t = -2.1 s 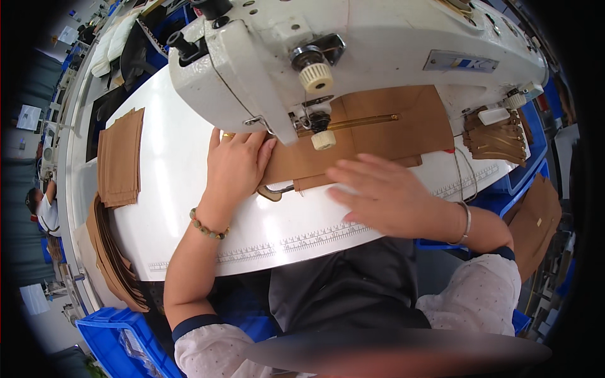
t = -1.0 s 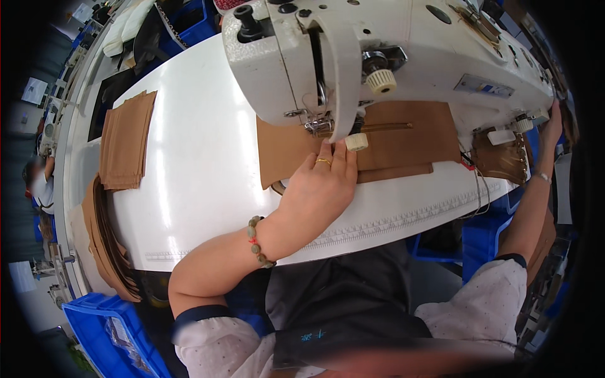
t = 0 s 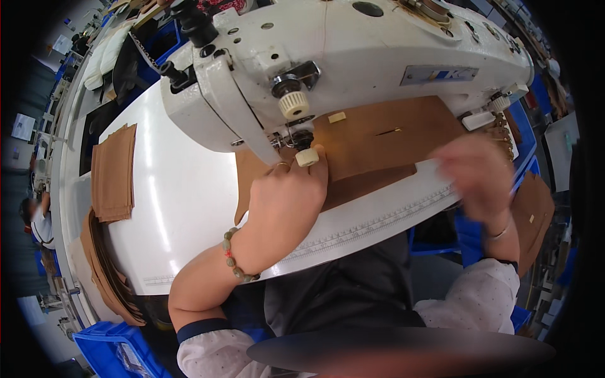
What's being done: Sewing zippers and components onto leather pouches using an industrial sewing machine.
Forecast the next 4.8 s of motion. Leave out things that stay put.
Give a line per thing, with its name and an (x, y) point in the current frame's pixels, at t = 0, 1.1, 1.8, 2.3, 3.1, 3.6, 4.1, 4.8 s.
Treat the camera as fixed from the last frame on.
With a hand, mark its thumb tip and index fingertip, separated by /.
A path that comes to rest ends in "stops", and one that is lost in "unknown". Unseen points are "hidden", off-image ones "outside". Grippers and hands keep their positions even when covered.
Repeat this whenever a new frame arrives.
brown leather panel with zipper: (348, 151) (345, 147) (313, 147) (309, 143) (311, 160) (314, 158) (313, 152) (313, 148)
left hand: (296, 181)/(312, 150) (266, 185)/(286, 166) (251, 188)/(238, 165) (271, 145)/(267, 117) (262, 142)/(255, 108) (263, 136)/(253, 103) (268, 186)/(267, 158) (293, 188)/(284, 152)
right hand: (465, 179)/(458, 164) (337, 189)/(331, 171) (305, 171)/(294, 156) (309, 166)/(301, 154) (310, 222)/(306, 167) (314, 213)/(296, 170) (323, 204)/(297, 163) (533, 52)/(521, 45)

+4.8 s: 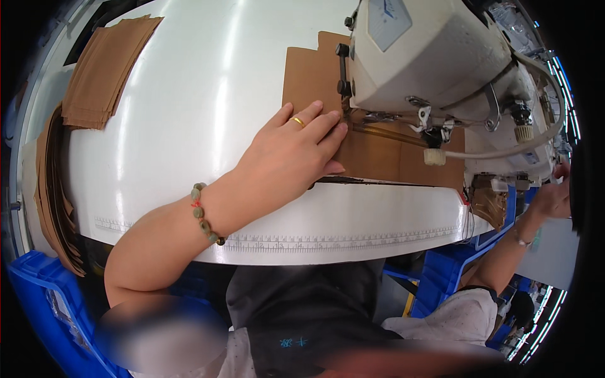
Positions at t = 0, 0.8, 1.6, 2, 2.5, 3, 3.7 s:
brown leather panel with zipper: (376, 137) (371, 130) (374, 134) (375, 132) (379, 134) (390, 139) (386, 141)
left hand: (332, 167)/(342, 126) (342, 162)/(345, 124) (345, 163)/(347, 123) (344, 162)/(346, 123) (341, 164)/(346, 127) (325, 167)/(329, 134) (323, 168)/(325, 136)
right hand: (560, 165)/(553, 153) (547, 178)/(544, 169) (557, 166)/(550, 162) (553, 173)/(549, 166) (547, 191)/(546, 184) (356, 163)/(361, 133) (346, 169)/(357, 131)

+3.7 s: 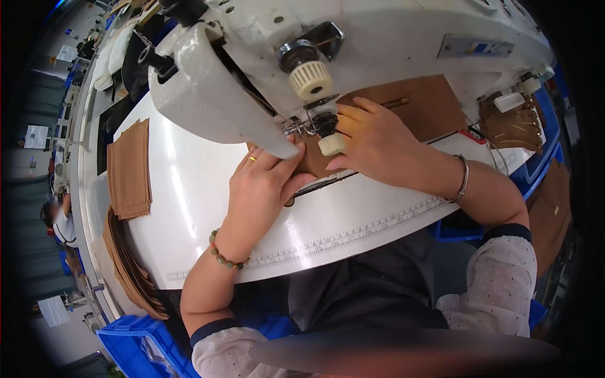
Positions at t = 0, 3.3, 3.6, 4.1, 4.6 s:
brown leather panel with zipper: (357, 125) (357, 116) (360, 112) (361, 181) (356, 179)
left hand: (309, 179)/(297, 152) (302, 167)/(294, 142) (301, 170)/(292, 143) (330, 249)/(325, 235) (322, 249)/(322, 244)

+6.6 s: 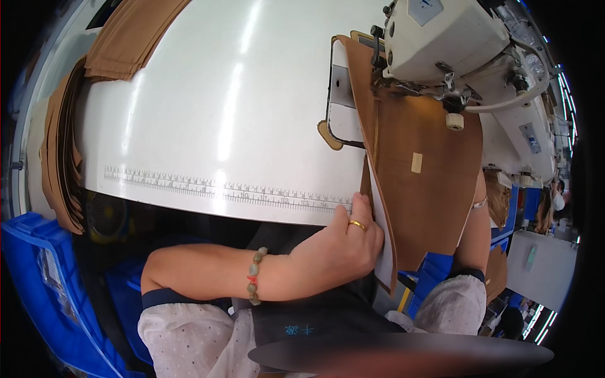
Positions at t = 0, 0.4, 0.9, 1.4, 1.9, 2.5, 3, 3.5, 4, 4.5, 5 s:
brown leather panel with zipper: (416, 165) (410, 166) (402, 173) (379, 180) (380, 178) (377, 181) (378, 184) (378, 182) (380, 184) (379, 179) (380, 177)
left hand: (360, 233)/(358, 216) (357, 236)/(355, 217) (343, 234)/(348, 217) (326, 247)/(342, 226) (295, 222)/(315, 211) (335, 175)/(350, 115) (343, 177)/(354, 107) (343, 178)/(357, 110) (344, 177)/(358, 108) (345, 172)/(361, 106) (348, 170)/(358, 103)
right hand: (442, 125)/(439, 117) (435, 113)/(433, 105) (415, 170)/(416, 155) (454, 164)/(459, 151) (343, 221)/(351, 176) (359, 164)/(371, 120) (357, 165)/(368, 119) (357, 162)/(369, 121) (358, 164)/(371, 123) (360, 164)/(368, 113) (364, 160)/(378, 109)

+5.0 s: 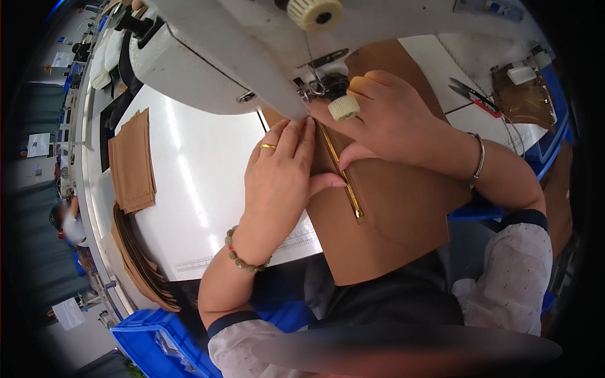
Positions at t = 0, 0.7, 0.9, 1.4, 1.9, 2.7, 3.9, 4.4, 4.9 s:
brown leather panel with zipper: (371, 172) (364, 157) (359, 144) (357, 135) (364, 133) (360, 125) (341, 115) (327, 102) (328, 105)
left hand: (337, 183)/(305, 120) (342, 209)/(321, 146) (336, 193)/(313, 131) (332, 177)/(306, 118) (327, 175)/(303, 119) (340, 203)/(325, 159) (300, 147)/(300, 127) (291, 147)/(289, 138) (305, 143)/(309, 132)
right hand: (349, 163)/(326, 111) (368, 205)/(347, 144) (361, 190)/(338, 129) (355, 173)/(336, 118) (347, 171)/(332, 121) (364, 201)/(344, 160) (356, 197)/(332, 163) (352, 117)/(348, 109) (351, 117)/(346, 108)

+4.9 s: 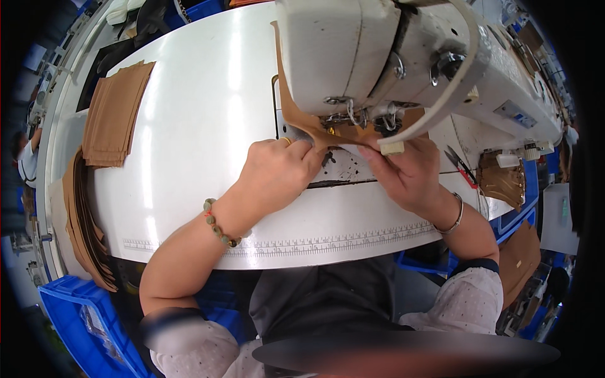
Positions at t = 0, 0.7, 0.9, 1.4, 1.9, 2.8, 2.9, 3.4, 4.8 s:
brown leather panel with zipper: (345, 132) (355, 148) (356, 153) (354, 146) (352, 143) (359, 134) (358, 139) (382, 167) (377, 178)
left hand: (306, 158)/(314, 149) (317, 184)/(317, 143) (320, 194)/(318, 147) (319, 192)/(316, 148) (319, 180)/(313, 137) (318, 174)/(310, 135) (317, 173)/(309, 135) (316, 186)/(309, 142) (319, 200)/(313, 136)
right hand: (365, 151)/(365, 141) (339, 178)/(340, 152) (363, 137)/(356, 142) (341, 175)/(342, 154) (340, 162)/(342, 143) (344, 157)/(347, 132) (351, 147)/(358, 122) (332, 233)/(334, 198) (342, 188)/(344, 142)

